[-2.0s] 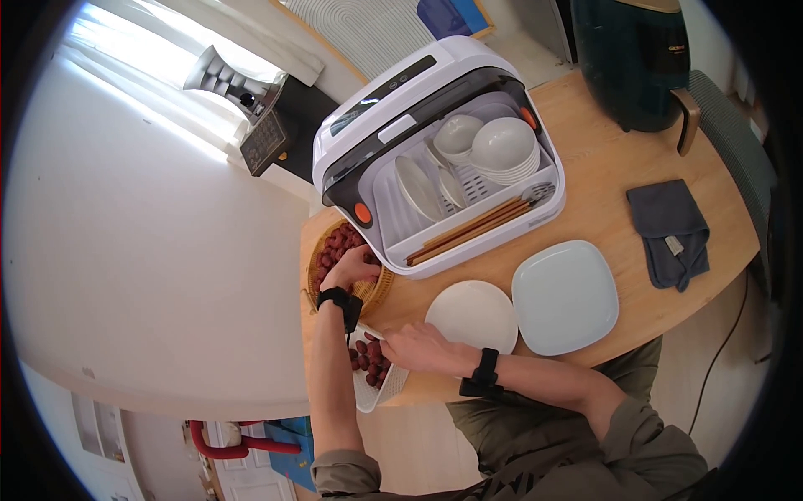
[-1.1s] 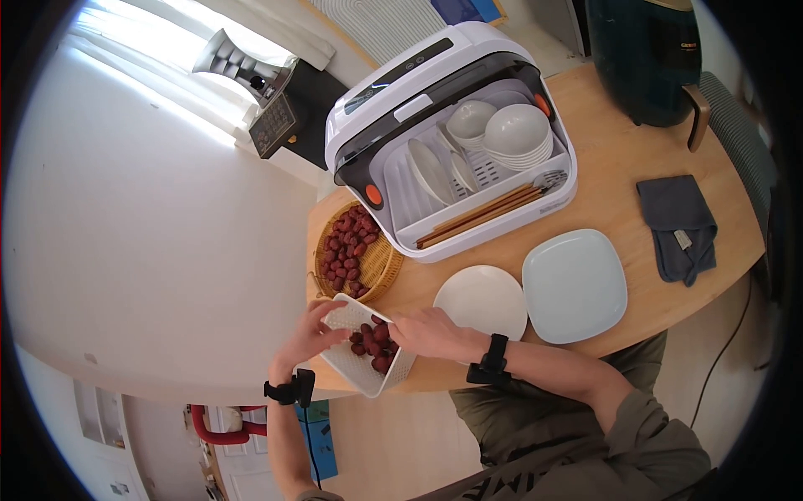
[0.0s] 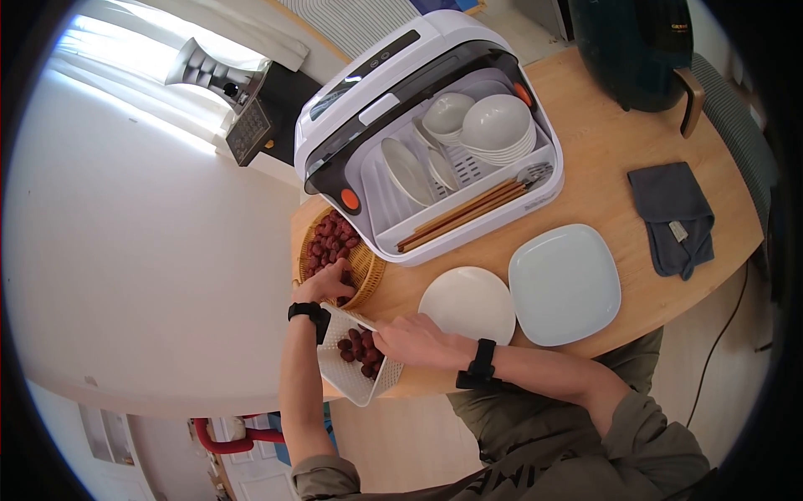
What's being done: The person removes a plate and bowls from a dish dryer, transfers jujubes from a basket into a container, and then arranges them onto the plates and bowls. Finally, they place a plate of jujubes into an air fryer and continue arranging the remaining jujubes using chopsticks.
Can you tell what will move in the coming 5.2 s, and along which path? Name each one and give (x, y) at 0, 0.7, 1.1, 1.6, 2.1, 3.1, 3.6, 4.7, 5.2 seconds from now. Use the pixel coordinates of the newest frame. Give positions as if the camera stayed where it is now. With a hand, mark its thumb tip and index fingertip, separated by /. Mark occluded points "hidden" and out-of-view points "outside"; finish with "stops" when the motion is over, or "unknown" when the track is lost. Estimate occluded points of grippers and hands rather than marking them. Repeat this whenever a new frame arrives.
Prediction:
handful of red jujubes: (346, 278) (351, 280) (323, 273) hidden hidden hidden hidden hidden hidden
handful of red jujubes: hidden hidden hidden hidden hidden (344, 292) (314, 284) hidden hidden
left hand: (352, 293)/(348, 268) (352, 294)/(356, 275) (330, 282)/(328, 268) (325, 344)/(326, 323) (326, 288)/(322, 262) (355, 290)/(351, 284) (323, 288)/(324, 279) (334, 263)/(324, 248) (349, 251)/(336, 254)

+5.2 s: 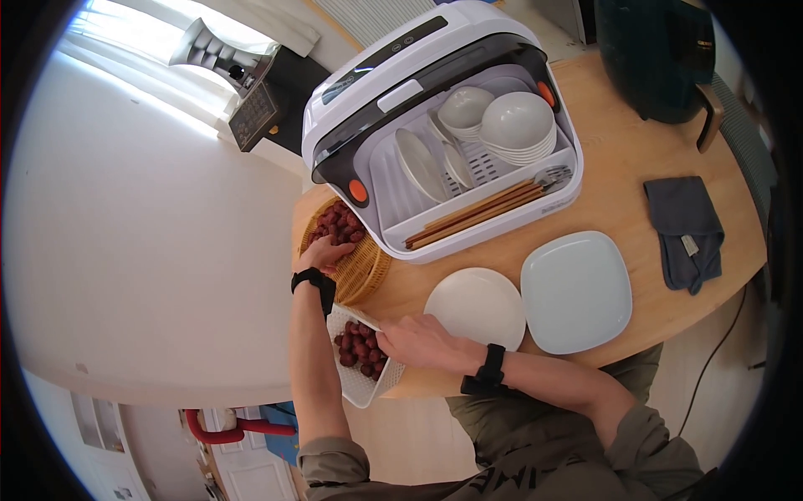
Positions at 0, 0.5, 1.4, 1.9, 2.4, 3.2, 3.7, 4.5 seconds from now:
handful of red jujubes: (341, 239) (346, 250) (307, 341) (323, 342) hidden hidden hidden hidden
handful of red jujubes: hidden hidden hidden hidden hidden (352, 231) (327, 244) hidden
left hand: (353, 244)/(339, 247) (356, 257)/(348, 258) (317, 347)/(320, 337) (329, 349)/(328, 338) (324, 309)/(319, 296) (361, 239)/(345, 231) (335, 257)/(329, 246) (304, 358)/(301, 342)

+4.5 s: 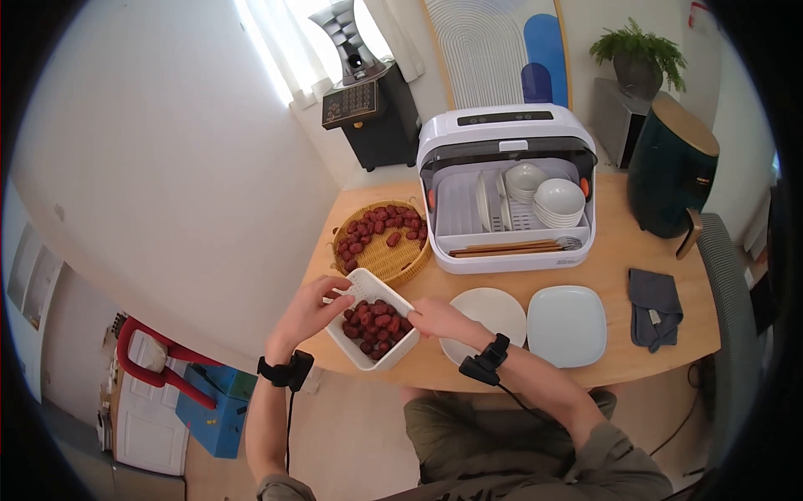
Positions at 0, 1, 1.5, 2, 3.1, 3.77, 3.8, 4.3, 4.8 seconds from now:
white perforated plastic basket: (373, 319) (632, 286) (651, 274) (679, 283) (659, 304) (618, 303) (616, 303) (602, 310) (519, 328)
left hand: (351, 298)/(347, 286) (600, 289)/(590, 260) (627, 270)/(625, 271) (662, 303)/(655, 288) (633, 326)/(620, 303) (581, 317)/(579, 303) (575, 314)/(575, 301) (553, 317)/(556, 303) (450, 299)/(472, 296)
right hand: (413, 314)/(419, 325) (682, 279)/(680, 286) (698, 263)/(690, 262) (721, 291)/(706, 274) (706, 298)/(688, 281) (673, 300)/(663, 282) (671, 301)/(662, 282) (658, 297)/(650, 285) (583, 356)/(579, 311)

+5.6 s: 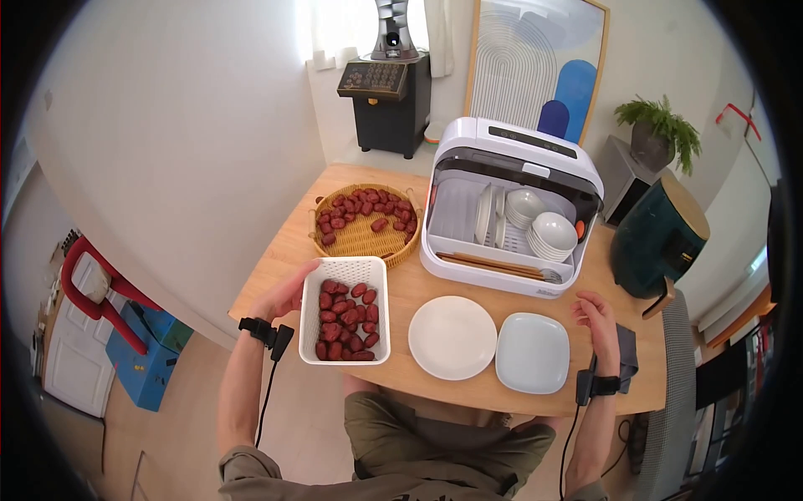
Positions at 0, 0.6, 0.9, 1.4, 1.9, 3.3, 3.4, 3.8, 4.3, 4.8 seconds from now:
white perforated plastic basket: (345, 311) (367, 315) stops
handful of red jujubes: hidden hidden (410, 221) (408, 228) (386, 217) hidden hidden hidden hidden hidden
handful of red jujubes: hidden hidden hidden hidden hidden (344, 236) (345, 237) (343, 219) (365, 292) hidden
left hand: (314, 261)/(330, 275) (366, 236)/(363, 225) (403, 234)/(412, 212) (407, 243)/(415, 222) (386, 235)/(388, 222) (336, 250)/(348, 230) (336, 249)/(347, 233) (348, 231)/(355, 215) (368, 312)/(375, 289) (341, 289)/(331, 251)

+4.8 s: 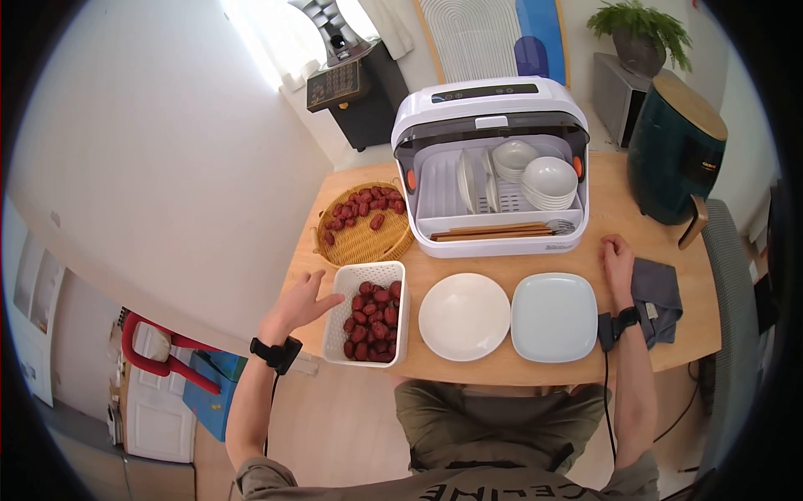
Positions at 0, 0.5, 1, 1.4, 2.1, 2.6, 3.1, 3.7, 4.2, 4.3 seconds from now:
white perforated plastic basket: (366, 313) (369, 317) (528, 283) (662, 296) (662, 279) (672, 286) (655, 260) (644, 273) (632, 278) (636, 273)
left hand: (340, 296)/(325, 264) (339, 338)/(345, 323) (470, 309)/(482, 276) (637, 327)/(644, 275) (651, 307)/(648, 269) (645, 325)/(641, 274) (632, 296)/(630, 254) (611, 314)/(607, 279) (599, 325)/(590, 279) (598, 319)/(589, 274)
right hand: (609, 242)/(604, 241) (607, 241)/(602, 240) (618, 273)/(611, 242) (696, 305)/(684, 264) (699, 289)/(681, 265) (713, 302)/(692, 264) (694, 285)/(679, 253) (680, 308)/(675, 268) (669, 318)/(667, 270) (668, 313)/(666, 267)

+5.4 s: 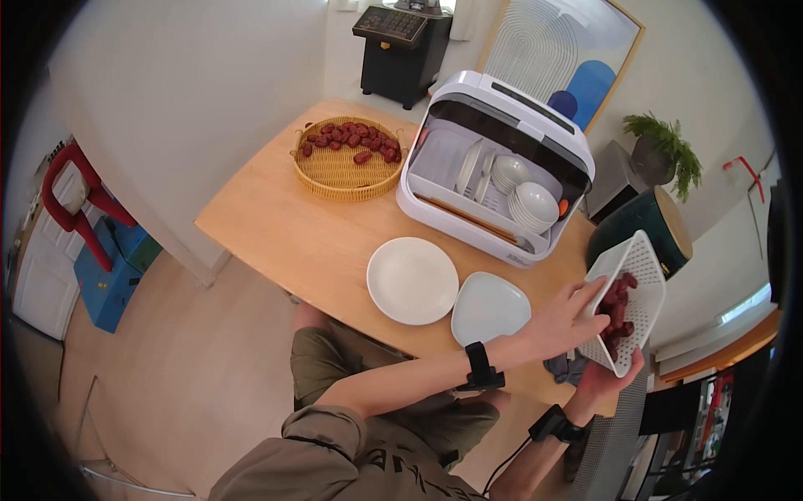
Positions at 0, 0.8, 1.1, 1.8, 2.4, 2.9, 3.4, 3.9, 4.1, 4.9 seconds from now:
white perforated plastic basket: (622, 303) (613, 308) (585, 301) (584, 306) (573, 294) (577, 312) (616, 304) (597, 291) (630, 308) (589, 305)
left hand: (599, 322)/(598, 277) (594, 331)/(590, 280) (565, 311)/(560, 289) (558, 312)/(552, 289) (550, 301)/(530, 269) (592, 274)/(579, 272) (595, 352)/(584, 291) (591, 296)/(585, 270) (600, 341)/(605, 285) (566, 323)/(565, 291)
right hand: (640, 349)/(634, 315) (634, 354)/(626, 321) (610, 339)/(601, 316) (606, 328)/(597, 310) (615, 341)/(602, 323) (610, 341)/(594, 324) (625, 357)/(616, 329) (624, 340)/(612, 314) (631, 372)/(630, 336) (621, 332)/(607, 308)

